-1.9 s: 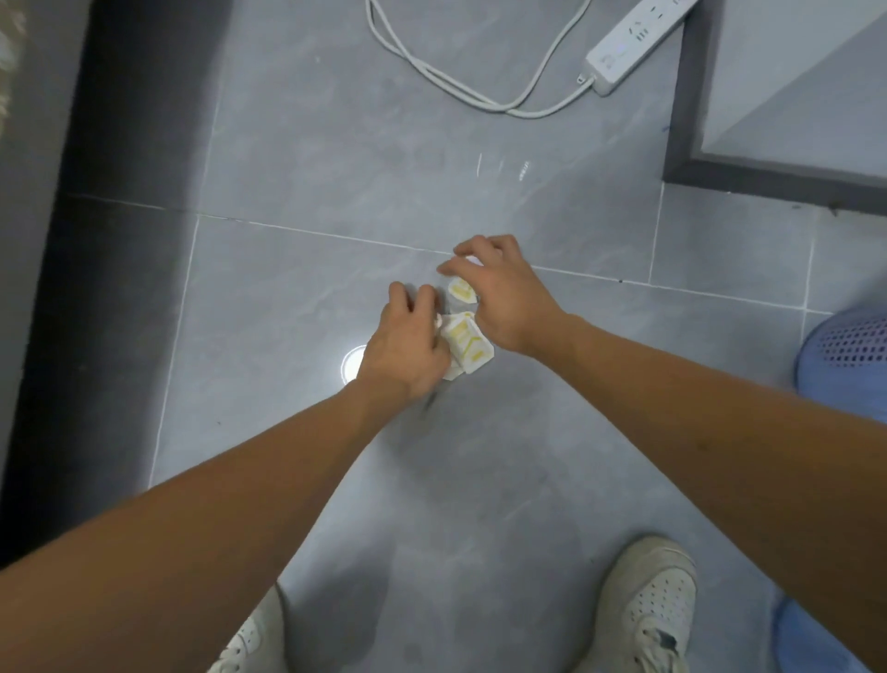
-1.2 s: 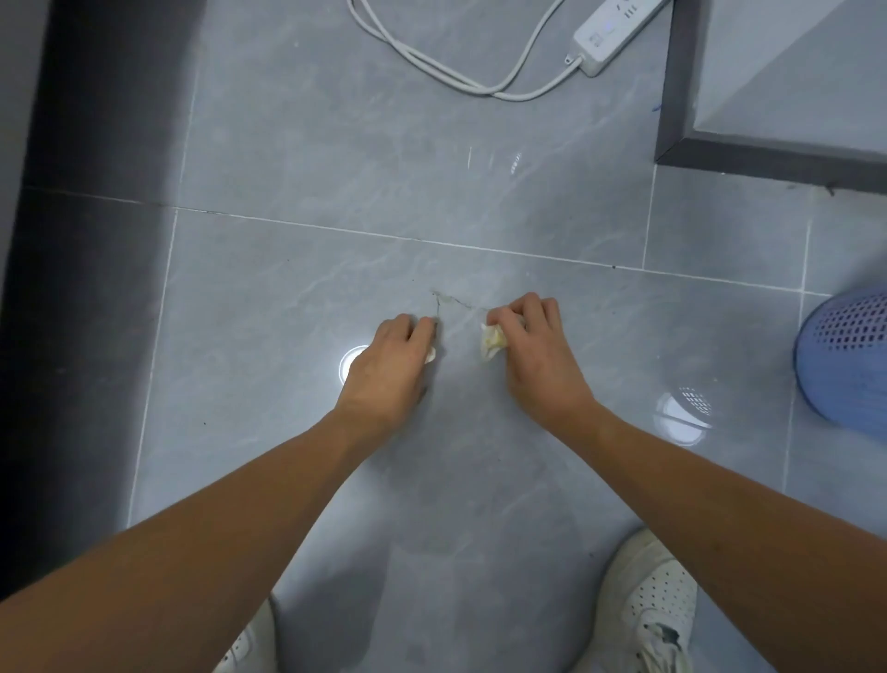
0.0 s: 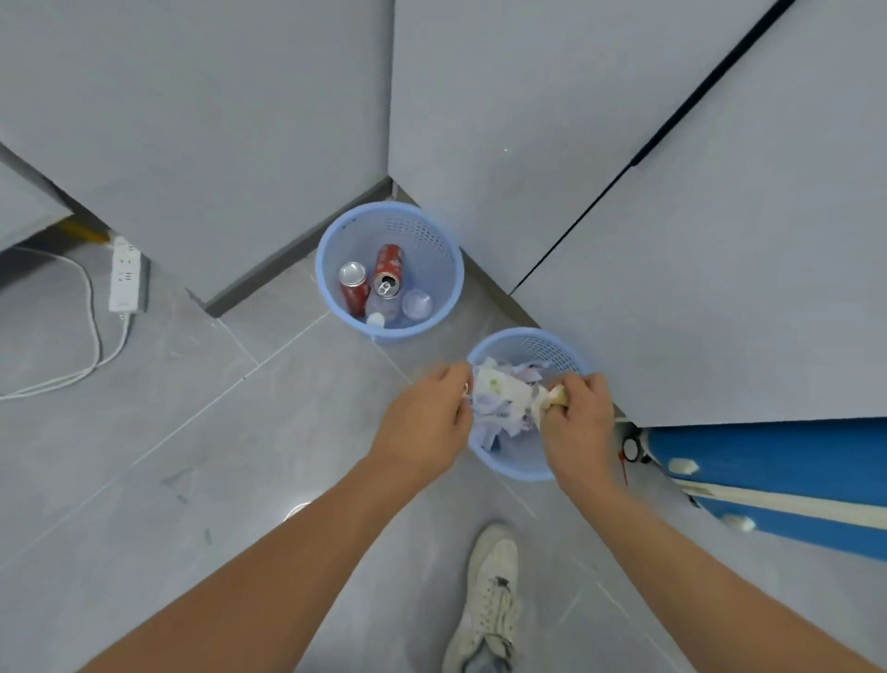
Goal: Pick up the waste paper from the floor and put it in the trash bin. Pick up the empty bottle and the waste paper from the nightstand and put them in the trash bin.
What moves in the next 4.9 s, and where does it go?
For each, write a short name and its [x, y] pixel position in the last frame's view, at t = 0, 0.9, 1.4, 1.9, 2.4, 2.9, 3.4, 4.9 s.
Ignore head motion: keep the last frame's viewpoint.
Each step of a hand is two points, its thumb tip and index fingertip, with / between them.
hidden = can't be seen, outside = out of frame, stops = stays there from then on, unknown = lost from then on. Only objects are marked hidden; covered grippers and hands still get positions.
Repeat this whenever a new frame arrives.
small yellow and white paper scrap: [552, 398] hidden hidden hidden hidden hidden [494, 377] [494, 377]
lime green bottle: hidden outside outside outside outside outside outside [372, 250]
left hand: [461, 398]/[463, 395] outside unknown
right hand: [563, 412]/[550, 403] outside unknown

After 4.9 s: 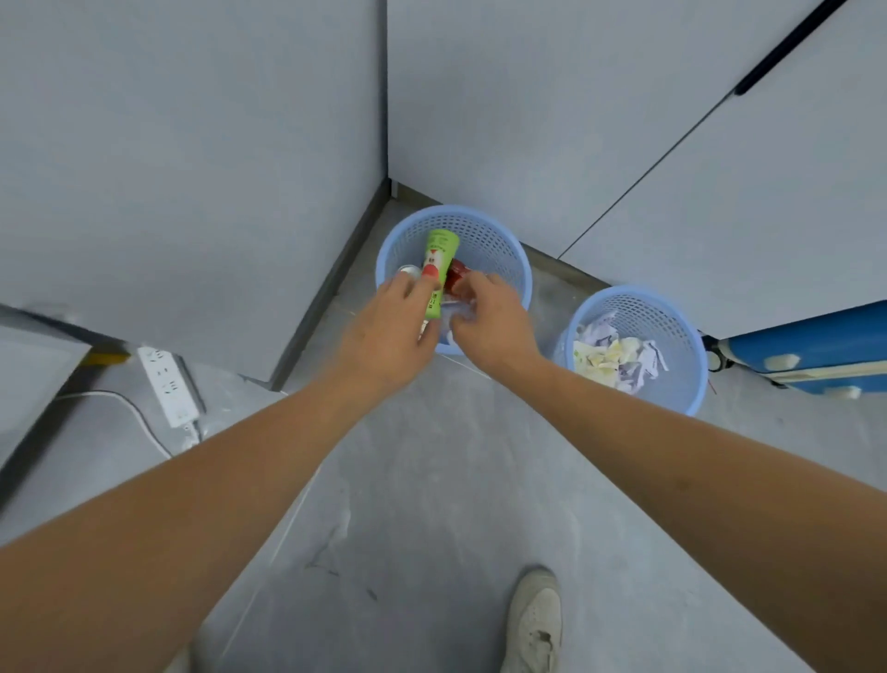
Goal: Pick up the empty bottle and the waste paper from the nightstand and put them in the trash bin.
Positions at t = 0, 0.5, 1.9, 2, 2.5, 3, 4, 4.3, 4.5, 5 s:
lime green bottle: [438, 266] [445, 247] stops
clear bottle with green cap: outside outside outside outside outside [402, 317] [432, 283] [424, 273] stops
clear bottle with white cap and red label: outside outside outside outside [200, 496] [544, 292] [478, 299] [477, 292] stops
left hand: [436, 320]/[436, 286] outside unknown
right hand: [456, 316]/[453, 298] [29, 369]/outside unknown

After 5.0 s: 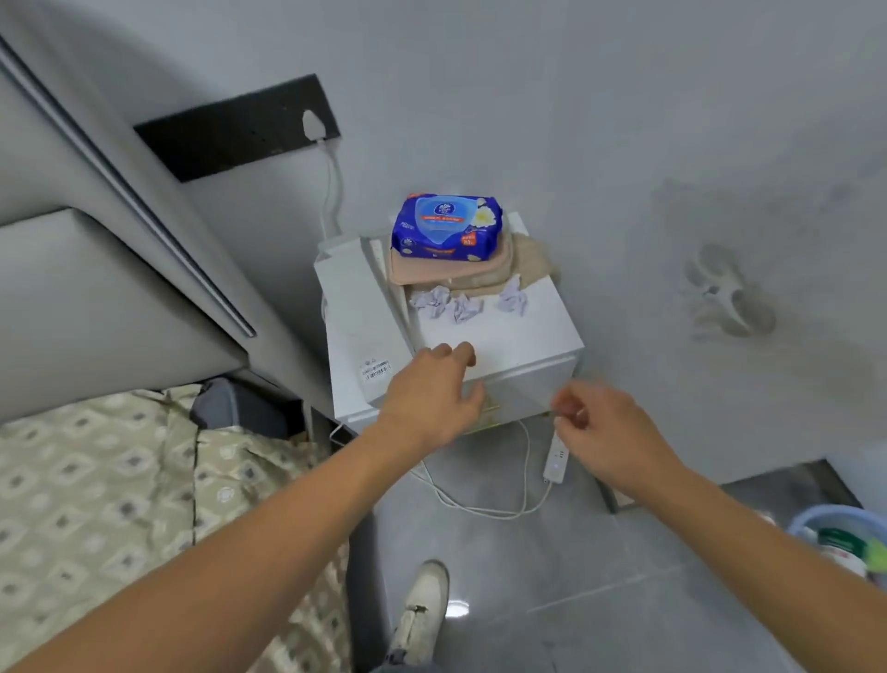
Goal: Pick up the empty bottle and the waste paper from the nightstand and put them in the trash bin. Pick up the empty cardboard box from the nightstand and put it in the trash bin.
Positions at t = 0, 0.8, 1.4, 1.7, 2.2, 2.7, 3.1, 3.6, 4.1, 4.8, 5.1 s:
crumpled white paper wads: [446, 303] [432, 303] hidden hidden hidden outside outside hidden hidden hidden hidden
crumpled white paper ball: [511, 296] [486, 313] [515, 352] [551, 397] outside outside outside hidden hidden hidden hidden
long white cardboard box with open flap: [364, 319] [364, 319] [364, 319] [364, 319] [364, 319] [364, 319] [364, 319] [364, 319] [364, 319] [361, 311] [396, 319]
left hand: [481, 380]/[470, 363] [456, 337]/[462, 307] [476, 339]/[479, 322] [510, 388]/[510, 370] outside/[800, 666] outside outside outside [425, 490]/[418, 494] [296, 384]/[297, 380] [334, 366]/[329, 354]
right hand: [562, 422]/[553, 414] [477, 335]/[476, 299] [520, 359]/[527, 349] [554, 408]/[563, 402] outside outside outside outside [543, 552]/[542, 548] [344, 349]/[353, 288] [369, 360]/[385, 288]

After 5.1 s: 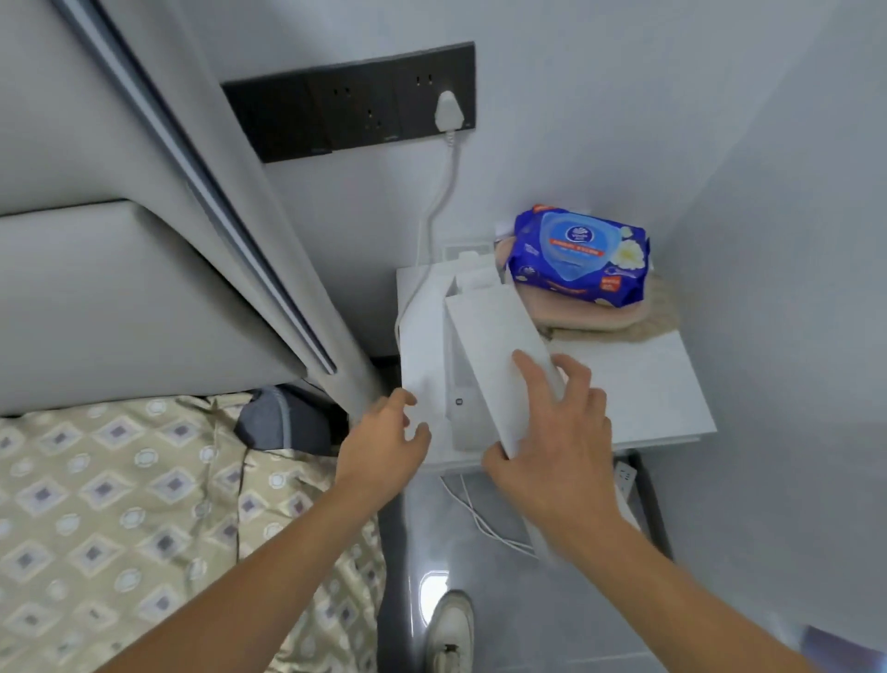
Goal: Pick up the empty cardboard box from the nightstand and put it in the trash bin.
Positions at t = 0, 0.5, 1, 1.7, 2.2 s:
long white cardboard box with open flap: [520, 389] [798, 623] outside outside outside
long box with power strip picture: [463, 377] [504, 337] outside outside outside
left hand: [425, 422]/[416, 401] [530, 399]/[463, 357] outside/[479, 672] outside outside
right hand: [492, 448]/[521, 356] outside/[827, 628] outside outside outside

